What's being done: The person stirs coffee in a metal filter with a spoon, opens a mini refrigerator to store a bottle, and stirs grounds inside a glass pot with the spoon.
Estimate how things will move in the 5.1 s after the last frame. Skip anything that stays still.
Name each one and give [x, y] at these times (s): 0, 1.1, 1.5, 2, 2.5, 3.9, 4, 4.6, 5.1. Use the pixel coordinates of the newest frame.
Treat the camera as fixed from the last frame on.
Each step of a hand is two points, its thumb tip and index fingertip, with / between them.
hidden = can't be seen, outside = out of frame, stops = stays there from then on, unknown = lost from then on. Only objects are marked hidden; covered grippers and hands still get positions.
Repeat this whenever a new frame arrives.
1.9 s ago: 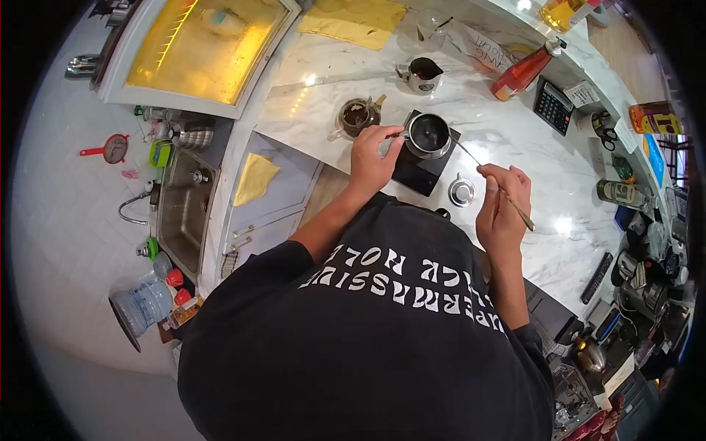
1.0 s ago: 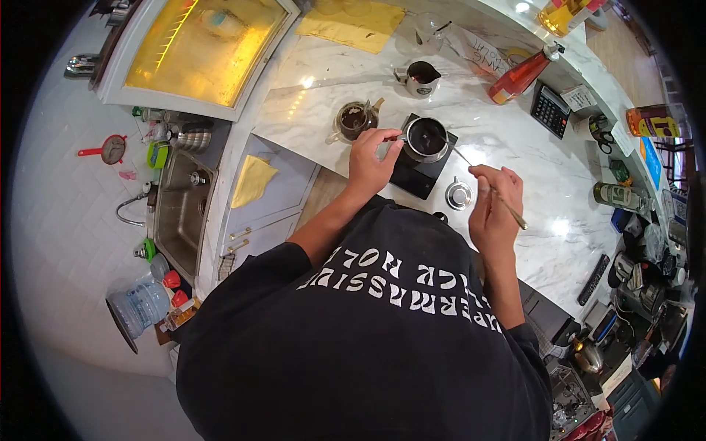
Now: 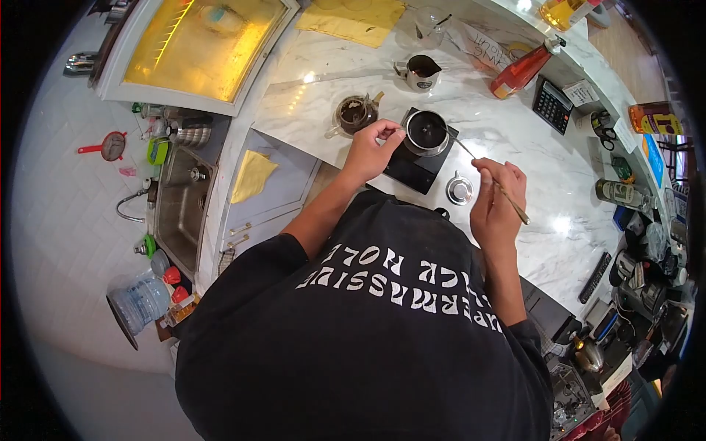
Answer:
long metal bar spoon: [479, 163] [485, 168] [493, 172] [490, 159] [495, 144] [485, 160] [486, 159] [469, 168] [472, 165]
right hand: [484, 170]/[479, 165] [492, 175]/[485, 170] [509, 185]/[497, 176] [519, 166]/[504, 162] [527, 146]/[511, 145] [491, 166]/[481, 161] [493, 164]/[485, 161] [469, 171]/[467, 165] [469, 171]/[469, 166]

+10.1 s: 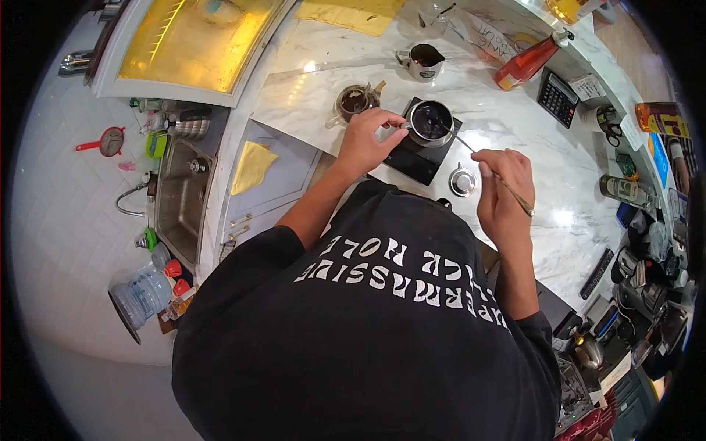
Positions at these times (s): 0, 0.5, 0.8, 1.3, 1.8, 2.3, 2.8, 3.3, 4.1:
right hand: [482, 162]/[478, 156] [483, 159]/[480, 152] [483, 159]/[479, 153] [480, 165]/[478, 159] [482, 159]/[479, 153] [483, 167]/[479, 159] [486, 164]/[483, 158] [482, 167]/[478, 160] [504, 172]/[498, 166]

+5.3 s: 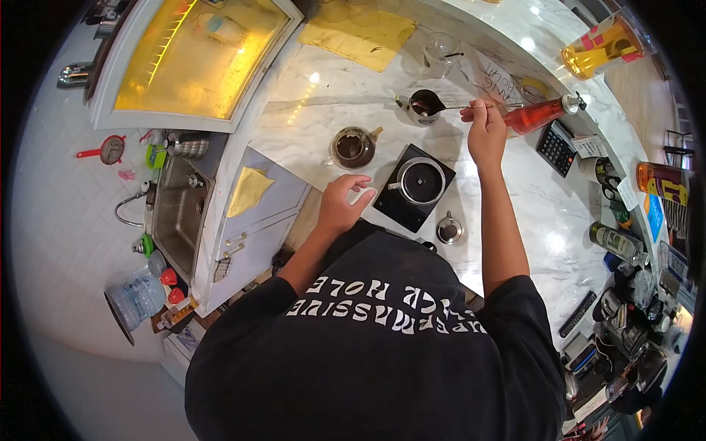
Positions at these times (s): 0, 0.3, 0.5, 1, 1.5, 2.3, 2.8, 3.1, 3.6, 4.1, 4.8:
round metal filter lid: [449, 229] [449, 229] [449, 229] [446, 232] [429, 245] [480, 196] [423, 186] [422, 181] stops
left hand: [372, 194]/[368, 181] [375, 194]/[372, 180] [376, 196]/[373, 182] [372, 222]/[372, 208] [355, 246]/[358, 234] [382, 205]/[380, 182] [387, 197]/[387, 183] [389, 195]/[389, 182] [388, 196]/[390, 182] [359, 212]/[356, 197] [319, 163]/[317, 150]
right hand: [478, 101]/[468, 105] [477, 102]/[475, 101] [479, 133]/[485, 127] [431, 244]/[448, 228] [420, 260]/[429, 245] [477, 222]/[482, 200] [424, 215]/[418, 188] [418, 210]/[420, 182] [414, 201]/[421, 175] [460, 217]/[479, 194] [366, 145]/[383, 124]

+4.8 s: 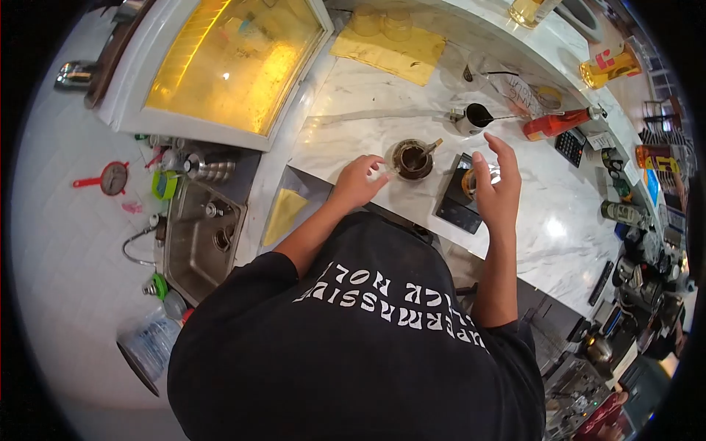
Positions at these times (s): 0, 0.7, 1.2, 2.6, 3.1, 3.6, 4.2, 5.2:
small glass teapot with dark grounds: [413, 160] [416, 138] [422, 128] stops
red syrup bottle with pourer: [557, 123] [557, 123] [557, 123] [561, 133] [583, 182] [531, 112] [443, 53] [460, 46]
left hand: [388, 176]/[382, 163] [402, 157]/[399, 159] [401, 149]/[397, 145] [444, 194]/[436, 184] [437, 205]/[431, 195] [366, 161]/[364, 153] [331, 132]/[331, 126] [338, 115]/[337, 113]
right hand: [477, 155]/[487, 136] [488, 162]/[498, 148] [517, 180]/[527, 168] [566, 131]/[571, 126] [592, 185]/[597, 174] [539, 107]/[553, 94] [432, 40]/[452, 38] [452, 33]/[469, 38]

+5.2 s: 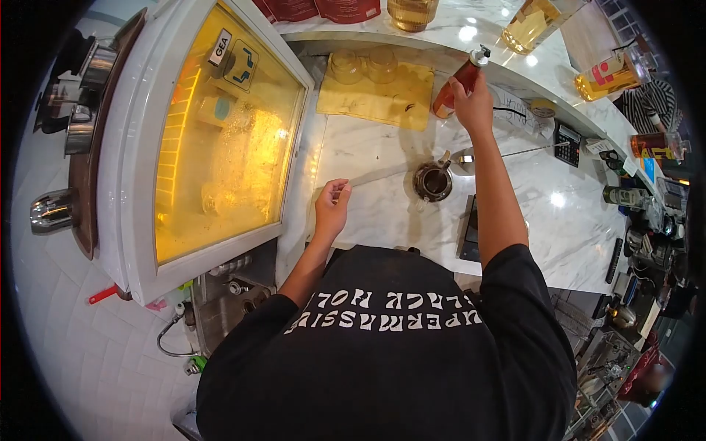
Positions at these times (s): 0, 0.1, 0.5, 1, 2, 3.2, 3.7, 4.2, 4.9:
clear bottle of pale yellow liquid with gray cap: [537, 22] [537, 22] [537, 22] [537, 22] outside [346, 205] [391, 218] [422, 238] [292, 241]
mini refrigerator glass door: [229, 141] [229, 141] [229, 141] [229, 141] [229, 141] [230, 150] [249, 167] [290, 186] [272, 179]
left hand: [348, 187]/[346, 183] [348, 188]/[346, 184] [352, 197]/[350, 192] [432, 149]/[431, 139] [431, 163]/[432, 156] [238, 252]/[214, 249] [286, 256]/[260, 260] [334, 266]/[313, 265] [257, 318]/[251, 313]
right hand: [452, 79]/[467, 78] [452, 79]/[468, 78] [460, 90]/[481, 81] [577, 30]/[582, 30] unknown

